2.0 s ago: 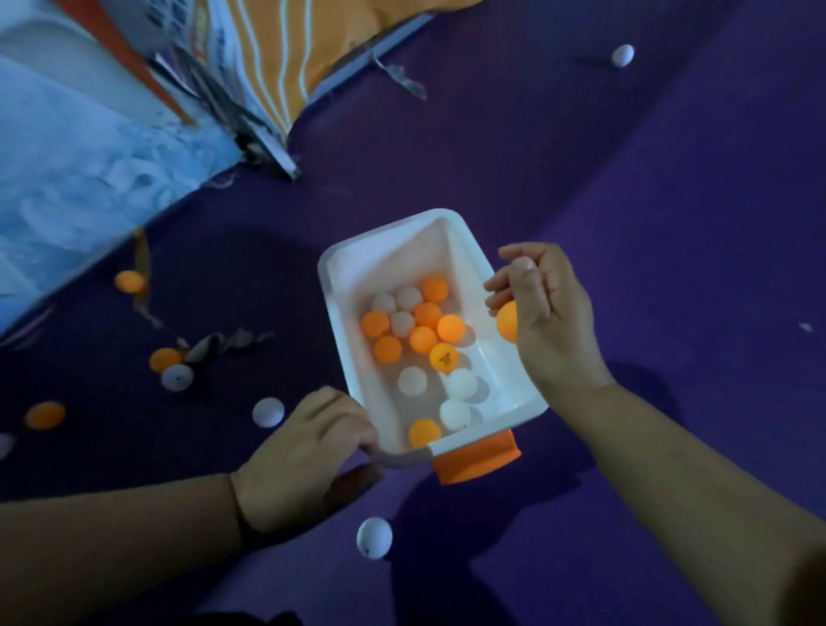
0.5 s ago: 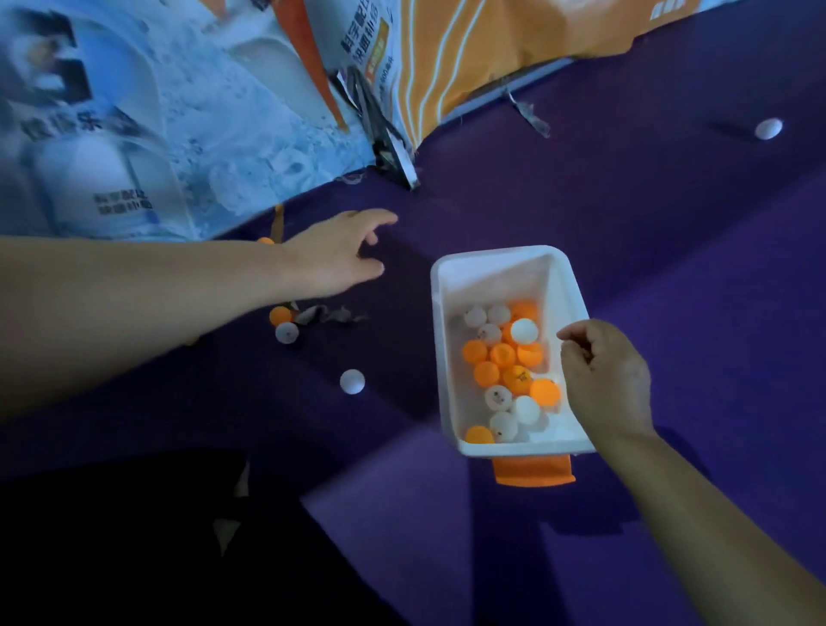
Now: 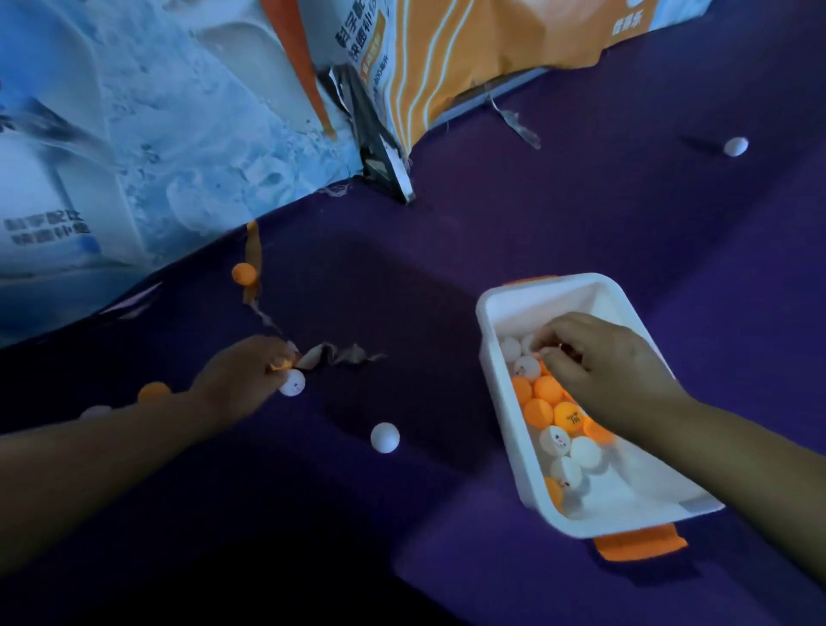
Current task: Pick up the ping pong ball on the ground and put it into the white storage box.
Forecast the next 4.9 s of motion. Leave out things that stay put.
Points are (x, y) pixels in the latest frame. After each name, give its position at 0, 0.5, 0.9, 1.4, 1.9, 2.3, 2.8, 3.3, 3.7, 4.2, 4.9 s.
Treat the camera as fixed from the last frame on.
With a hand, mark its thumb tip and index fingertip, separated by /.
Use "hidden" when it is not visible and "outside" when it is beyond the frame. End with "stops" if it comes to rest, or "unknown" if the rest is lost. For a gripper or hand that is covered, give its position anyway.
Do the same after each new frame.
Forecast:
white ping pong ball: (385, 438) (385, 438) (343, 430) (328, 369) (313, 307) (612, 339) (663, 405) hidden hidden hidden hidden
white ping pong ball: (292, 382) (292, 382) (231, 407) (225, 380) (220, 356) (414, 320) (535, 331) hidden hidden hidden hidden
orange ping pong ball: (281, 363) (281, 363) (281, 363) (249, 362) (330, 300) (607, 313) hidden hidden hidden hidden hidden
orange ping pong ball: (154, 392) (154, 392) (154, 392) (153, 395) (249, 344) (451, 313) hidden hidden hidden hidden hidden
white ping pong ball: (95, 413) (95, 413) (95, 413) (95, 413) (95, 413) (95, 413) (95, 413) (95, 413) (95, 413) (116, 398) (190, 321)
orange ping pong ball: (244, 274) (244, 274) (244, 274) (244, 274) (244, 274) (244, 274) (244, 274) (244, 274) (244, 274) (244, 274) (286, 289)
left hand: (287, 369)/(295, 360) (280, 419)/(287, 378) (237, 412)/(234, 387) (142, 389)/(127, 364) (240, 341)/(229, 315) (440, 317)/(444, 279) (518, 341)/(544, 298) (413, 334)/(429, 289) (214, 371)/(201, 342) (111, 385)/(102, 374) (199, 302)/(182, 302)
right hand: (547, 348)/(533, 350) (361, 409)/(365, 391) (315, 421)/(322, 417) (192, 355)/(203, 328) (262, 294)/(284, 272) (562, 284)/(570, 295) (630, 397)/(651, 361) (542, 315)/(566, 290) (334, 294)/(340, 272) (220, 291)/(218, 270) (273, 296)/(257, 271)

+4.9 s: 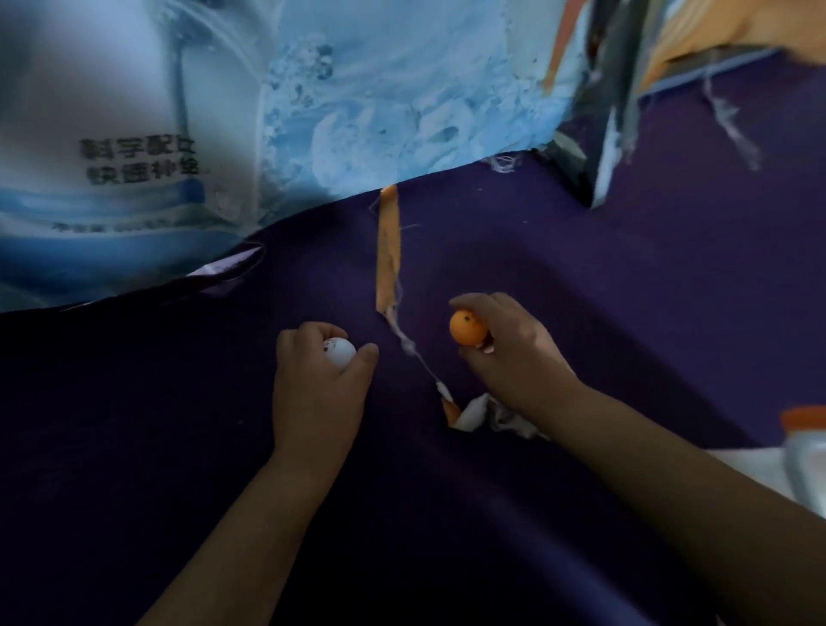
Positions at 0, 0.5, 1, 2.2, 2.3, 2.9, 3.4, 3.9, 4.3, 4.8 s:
white storage box with orange latches: (790, 471) (790, 471) outside hidden hidden hidden outside outside outside outside
white ping pong ball: (338, 352) (813, 464) hidden hidden hidden hidden hidden hidden hidden hidden
orange ping pong ball: (469, 327) outside outside hidden hidden hidden hidden hidden hidden hidden
left hand: (373, 341)/(347, 335) outside outside unknown
right hand: (465, 345)/(448, 302) outside outside unknown

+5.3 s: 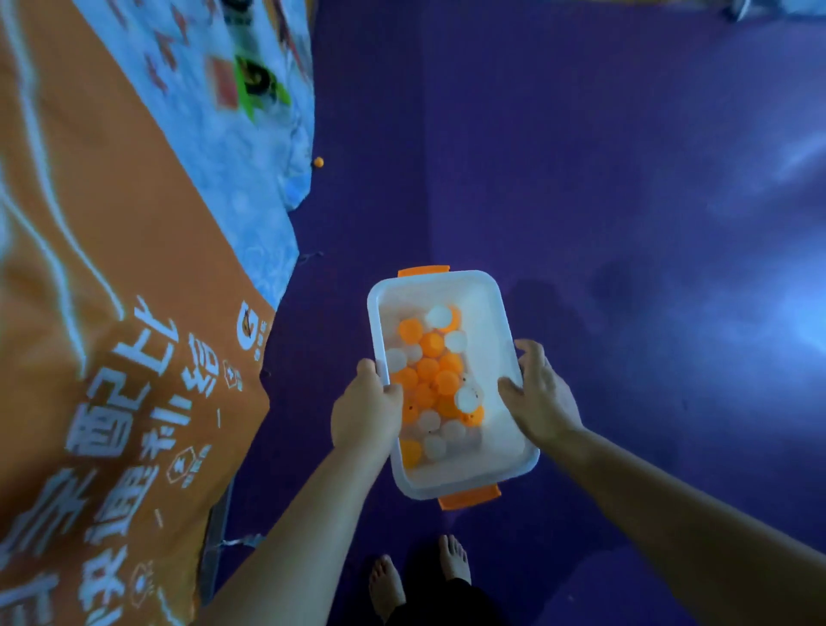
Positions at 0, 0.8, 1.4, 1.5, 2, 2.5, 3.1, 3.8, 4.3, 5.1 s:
white storage box with orange latches: (450, 383) (643, 288) (538, 135) (520, 106) (502, 17) outside outside (367, 108) (371, 125) (382, 8)
left hand: (391, 378)/(381, 376) (594, 277)/(580, 280) (499, 128)/(488, 134) (482, 97)/(470, 103) (471, 10)/(460, 18) outside outside (323, 138)/(323, 141) (324, 161)/(326, 162) (363, 10)/outside
right hand: (503, 372)/(516, 342) (704, 307)/(708, 295) (582, 145)/(585, 139) (562, 115)/(565, 111) (537, 21)/(539, 19) outside outside (384, 108)/(386, 108) (386, 125)/(389, 125) (403, 14)/(404, 14)

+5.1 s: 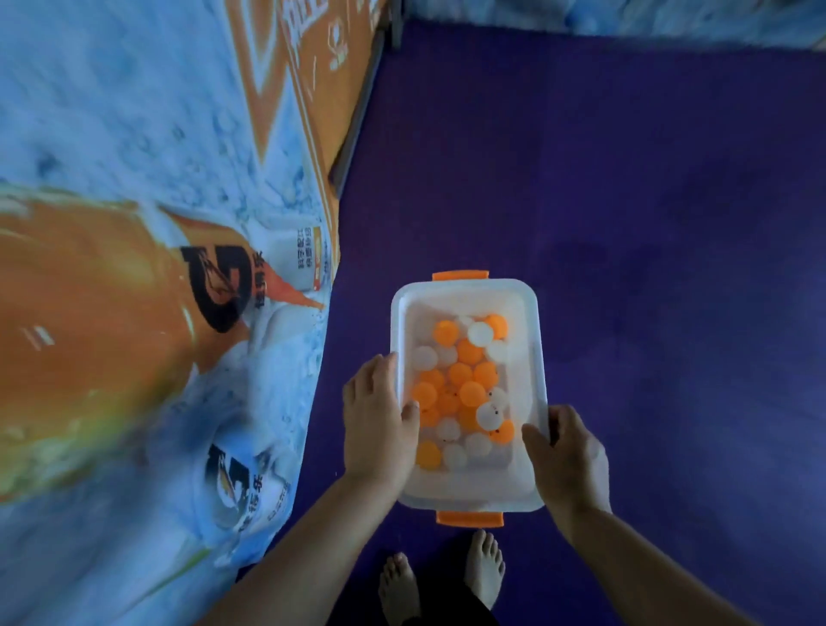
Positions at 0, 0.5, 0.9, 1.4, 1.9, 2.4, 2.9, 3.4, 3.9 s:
white storage box with orange latches: (469, 394) (758, 566) hidden hidden hidden hidden hidden hidden hidden
left hand: (411, 399)/(395, 351) (627, 527)/(589, 439) unknown
right hand: (529, 422)/(534, 425) outside unknown

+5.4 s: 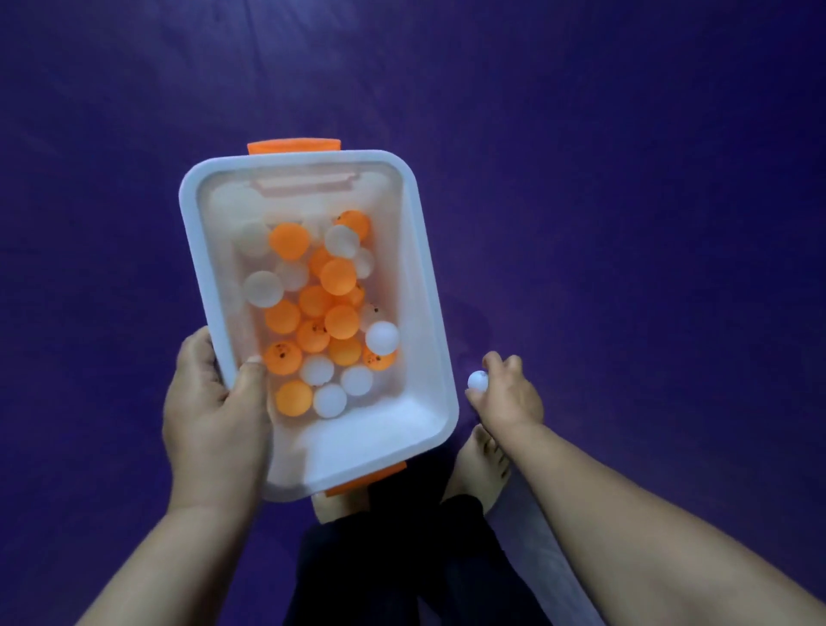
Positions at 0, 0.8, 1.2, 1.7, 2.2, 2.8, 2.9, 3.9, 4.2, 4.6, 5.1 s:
white storage box with orange latches: (323, 323) hidden hidden hidden hidden hidden hidden outside outside hidden hidden

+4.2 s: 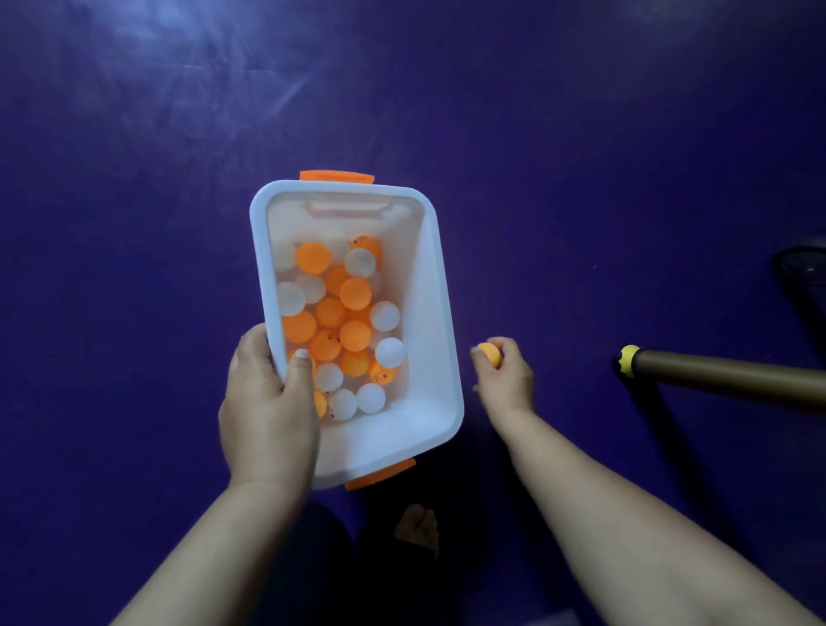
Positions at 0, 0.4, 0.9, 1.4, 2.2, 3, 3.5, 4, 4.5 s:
white storage box with orange latches: (356, 330) (433, 254) hidden hidden hidden hidden hidden hidden hidden
orange ping pong ball: (488, 355) (467, 402) stops
left hand: (298, 343)/(297, 332) (225, 280)/(224, 261) unknown
right hand: (475, 347)/(483, 345) (713, 237)/(651, 310) unknown

